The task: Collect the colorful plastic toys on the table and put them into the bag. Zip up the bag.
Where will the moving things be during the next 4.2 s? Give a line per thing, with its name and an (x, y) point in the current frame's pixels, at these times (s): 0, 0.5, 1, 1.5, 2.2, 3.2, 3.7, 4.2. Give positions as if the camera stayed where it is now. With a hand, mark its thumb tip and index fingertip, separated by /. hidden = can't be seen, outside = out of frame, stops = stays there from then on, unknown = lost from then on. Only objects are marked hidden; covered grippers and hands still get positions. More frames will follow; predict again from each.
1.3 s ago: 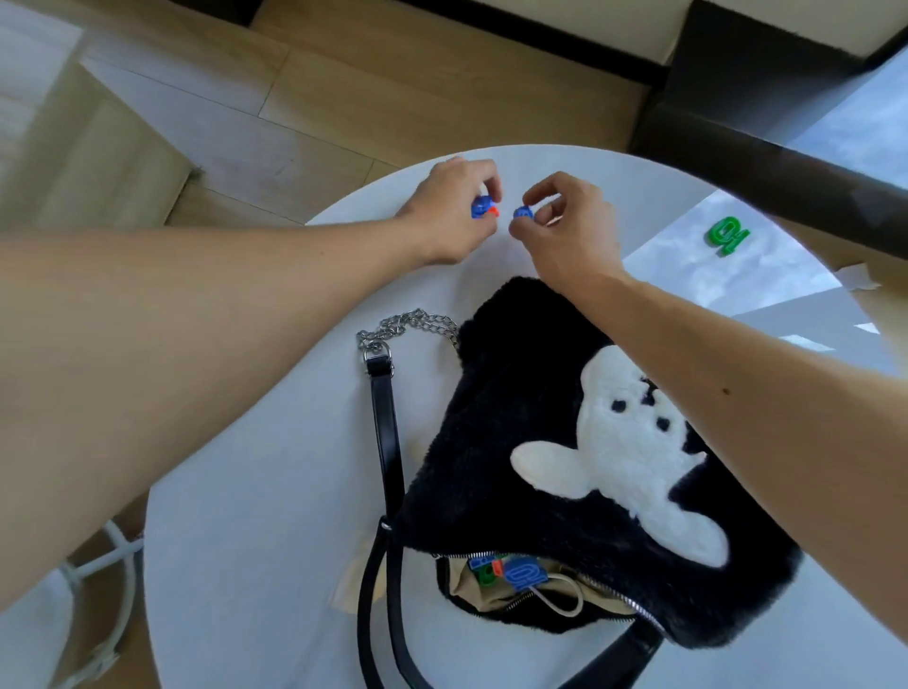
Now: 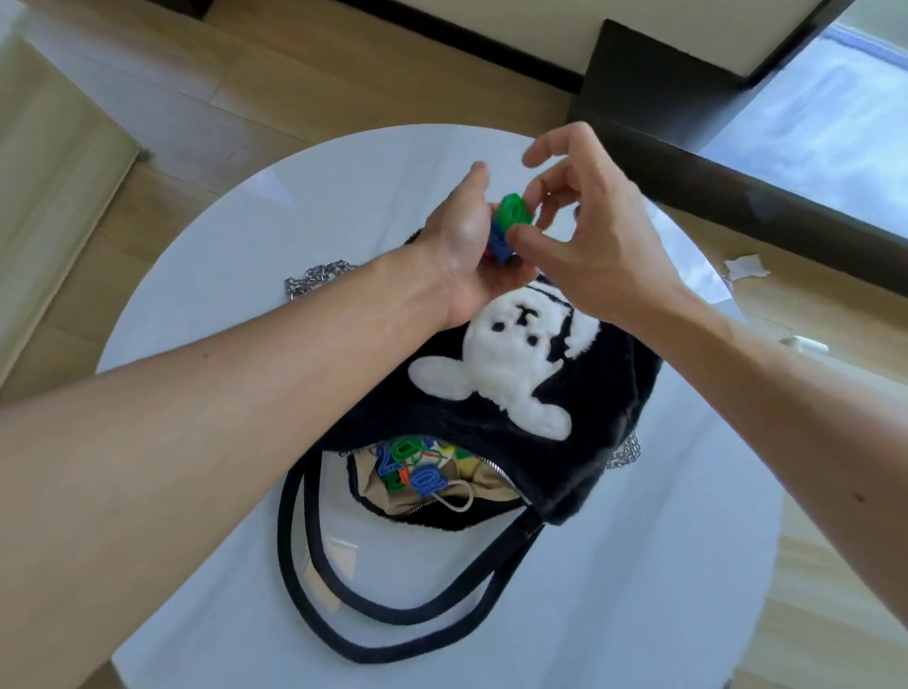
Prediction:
black furry bag with white bunny: (490, 381) (490, 381) (484, 376) (482, 375) (495, 360) (487, 374) (496, 374) (482, 394)
green plastic number toy: (512, 213) (373, 483) (489, 464) hidden hidden hidden hidden hidden
bunch of blue and orange plastic toys: (499, 244) (385, 445) (485, 465) hidden hidden hidden hidden hidden
left hand: (480, 169)/(533, 217) (338, 404)/(386, 431) (467, 438)/(488, 417) (455, 512)/(480, 427) (391, 523)/(392, 545) (419, 527)/(409, 556) (345, 451)/(333, 432) (311, 456)/(286, 478)
right hand: (516, 225)/(531, 171) (455, 490)/(450, 385) (500, 411)/(506, 397) (517, 430)/(501, 414) (465, 559)/(449, 511) (489, 496)/(473, 490) (327, 542)/(345, 492) (313, 491)/(329, 482)

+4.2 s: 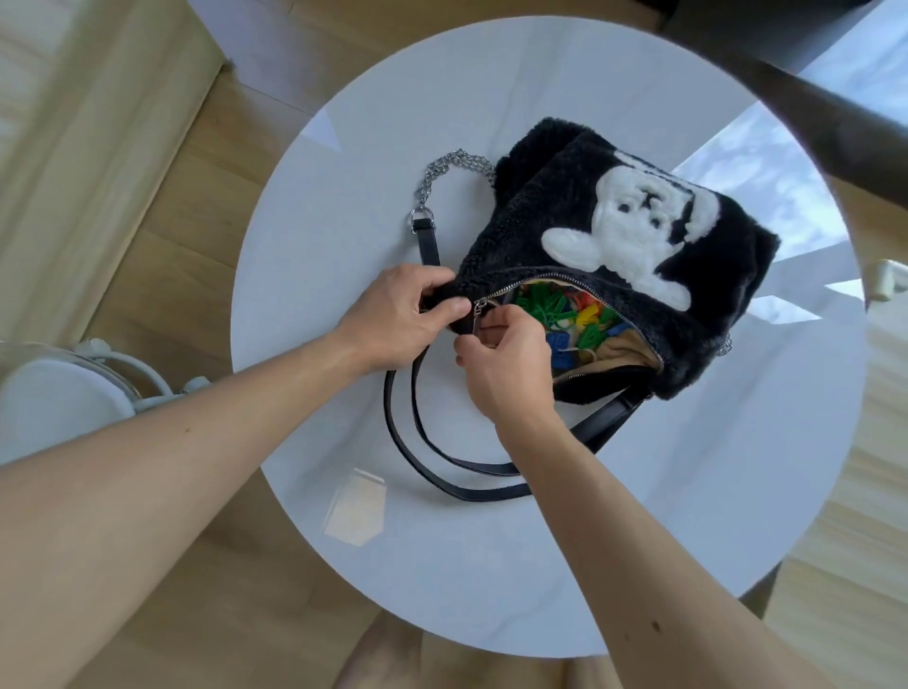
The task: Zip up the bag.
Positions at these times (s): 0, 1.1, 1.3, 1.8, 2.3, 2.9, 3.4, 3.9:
black furry bag with white bunny: (619, 253) (607, 256) (609, 258) (626, 265) (627, 265) (620, 261) (619, 271) (622, 276)
left hand: (463, 299)/(439, 317) (450, 285)/(420, 297) (444, 283)/(417, 287) (600, 372)/(619, 347) (607, 357)/(617, 346) (609, 353)/(610, 343) (615, 361)/(620, 345) (563, 321)/(579, 260)
right hand: (460, 331)/(472, 327) (578, 346)/(567, 386) (632, 385)/(620, 423) (625, 387)/(613, 424) (650, 397)/(636, 425) (657, 377)/(673, 371) (712, 398)/(721, 417) (697, 383)/(725, 335)

